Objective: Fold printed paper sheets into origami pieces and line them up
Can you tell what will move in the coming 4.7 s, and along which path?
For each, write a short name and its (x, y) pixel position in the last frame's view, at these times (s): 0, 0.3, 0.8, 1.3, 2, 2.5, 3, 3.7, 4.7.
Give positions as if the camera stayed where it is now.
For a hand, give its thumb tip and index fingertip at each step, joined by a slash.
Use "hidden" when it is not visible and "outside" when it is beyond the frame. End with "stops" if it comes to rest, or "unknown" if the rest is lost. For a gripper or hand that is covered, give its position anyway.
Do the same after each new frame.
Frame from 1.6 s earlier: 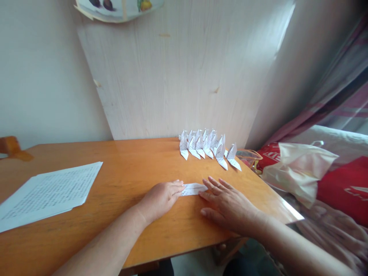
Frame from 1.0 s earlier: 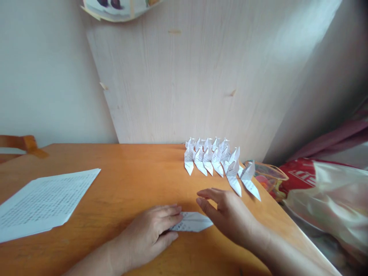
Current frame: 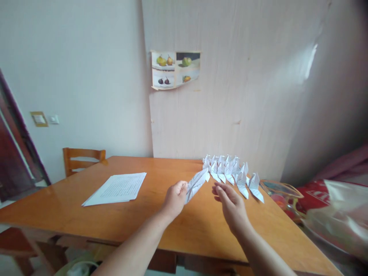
folded printed paper origami piece: (193, 189) (192, 211) outside outside outside outside outside outside outside
left hand: (188, 184)/(190, 192) (184, 206)/(190, 211) outside outside outside outside outside outside outside
right hand: (218, 187)/(215, 185) (199, 210)/(196, 216) outside outside outside outside outside outside outside

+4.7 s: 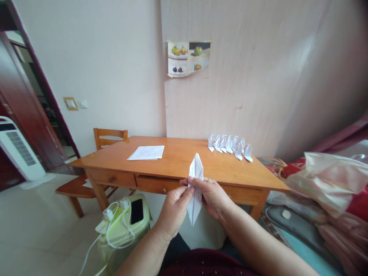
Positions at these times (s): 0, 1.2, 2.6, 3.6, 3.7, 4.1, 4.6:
folded printed paper origami piece: (195, 188) (200, 191) (185, 185) (184, 183) (182, 181) (177, 182) (191, 193)
left hand: (195, 187)/(200, 190) (195, 180)/(201, 178) (187, 173)/(189, 173) (185, 172)/(189, 173) (182, 171)/(187, 173) (177, 171)/(182, 172) (192, 182)/(198, 181)
right hand: (191, 177)/(185, 182) (195, 185)/(192, 191) (191, 191)/(193, 201) (185, 197)/(183, 203) (185, 199)/(184, 206) (195, 193)/(195, 201) (190, 197)/(189, 207)

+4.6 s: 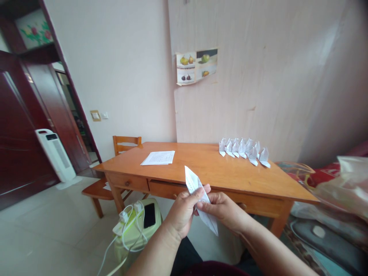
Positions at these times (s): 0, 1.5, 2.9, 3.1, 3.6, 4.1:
folded printed paper origami piece: (201, 199) (207, 199) (205, 201) (205, 199) (210, 193) (209, 191)
left hand: (202, 188)/(208, 187) (206, 191)/(209, 196) (202, 188)/(203, 188) (203, 189)/(204, 187) (205, 189)/(204, 185) (208, 192)/(203, 194)
right hand: (200, 204)/(199, 214) (205, 201)/(201, 208) (215, 192)/(214, 202) (216, 192)/(213, 200) (216, 191)/(215, 197) (219, 189)/(218, 201)

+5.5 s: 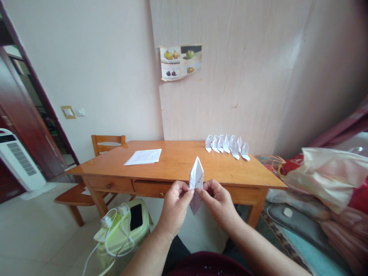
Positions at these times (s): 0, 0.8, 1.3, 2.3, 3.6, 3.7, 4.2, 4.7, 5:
folded printed paper origami piece: (196, 186) (203, 186) (201, 185) (200, 192) (209, 191) (208, 192) (206, 196) (205, 198) (202, 197)
left hand: (193, 189)/(189, 192) (199, 197)/(205, 191) (199, 196)/(204, 191) (194, 192)/(197, 187) (199, 203)/(202, 191) (198, 201)/(199, 188) (197, 197)/(197, 188) (199, 202)/(200, 201) (198, 200)/(202, 201)
right hand: (199, 189)/(204, 194) (202, 187)/(204, 188) (204, 186)/(204, 191) (206, 187)/(207, 194) (210, 187)/(207, 189) (209, 187)/(206, 189) (209, 190)/(204, 191) (205, 191)/(203, 193) (204, 192)/(203, 194)

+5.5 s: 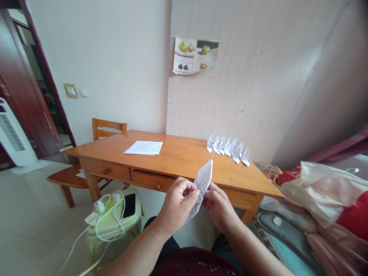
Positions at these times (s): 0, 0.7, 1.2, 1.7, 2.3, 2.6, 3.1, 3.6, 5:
folded printed paper origami piece: (200, 190) (200, 188) (198, 193) (196, 195) (195, 190) (194, 190) (193, 194) (194, 191) (199, 197)
left hand: (198, 192)/(198, 195) (200, 195)/(198, 194) (196, 188)/(192, 189) (195, 188)/(193, 183) (195, 187)/(192, 189) (194, 188)/(191, 189) (196, 186)/(193, 192) (198, 189)/(197, 184) (200, 189)/(199, 190)
right hand: (204, 194)/(202, 192) (202, 189)/(199, 187) (204, 190)/(201, 190) (203, 188)/(201, 193) (201, 187)/(202, 193) (202, 190)/(201, 194) (197, 193)/(200, 200) (199, 187)/(202, 192) (207, 181)/(210, 190)

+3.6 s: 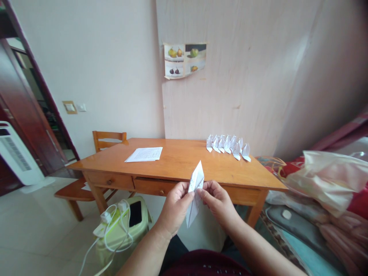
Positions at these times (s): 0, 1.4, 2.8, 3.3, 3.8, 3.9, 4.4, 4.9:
folded printed paper origami piece: (194, 193) (201, 199) (191, 198) (192, 199) (195, 196) (195, 197) (192, 194) (195, 193)
left hand: (198, 191)/(198, 186) (200, 191)/(200, 191) (191, 190)/(191, 189) (190, 189)/(191, 190) (191, 189)/(193, 188) (191, 189)/(193, 189) (190, 189)/(191, 185) (196, 191)/(197, 188)
right hand: (199, 189)/(203, 193) (207, 181)/(211, 191) (198, 205)/(194, 196) (200, 201)/(195, 194) (202, 196)/(197, 194) (202, 196)/(198, 194) (204, 195)/(198, 188) (200, 193)/(200, 197)

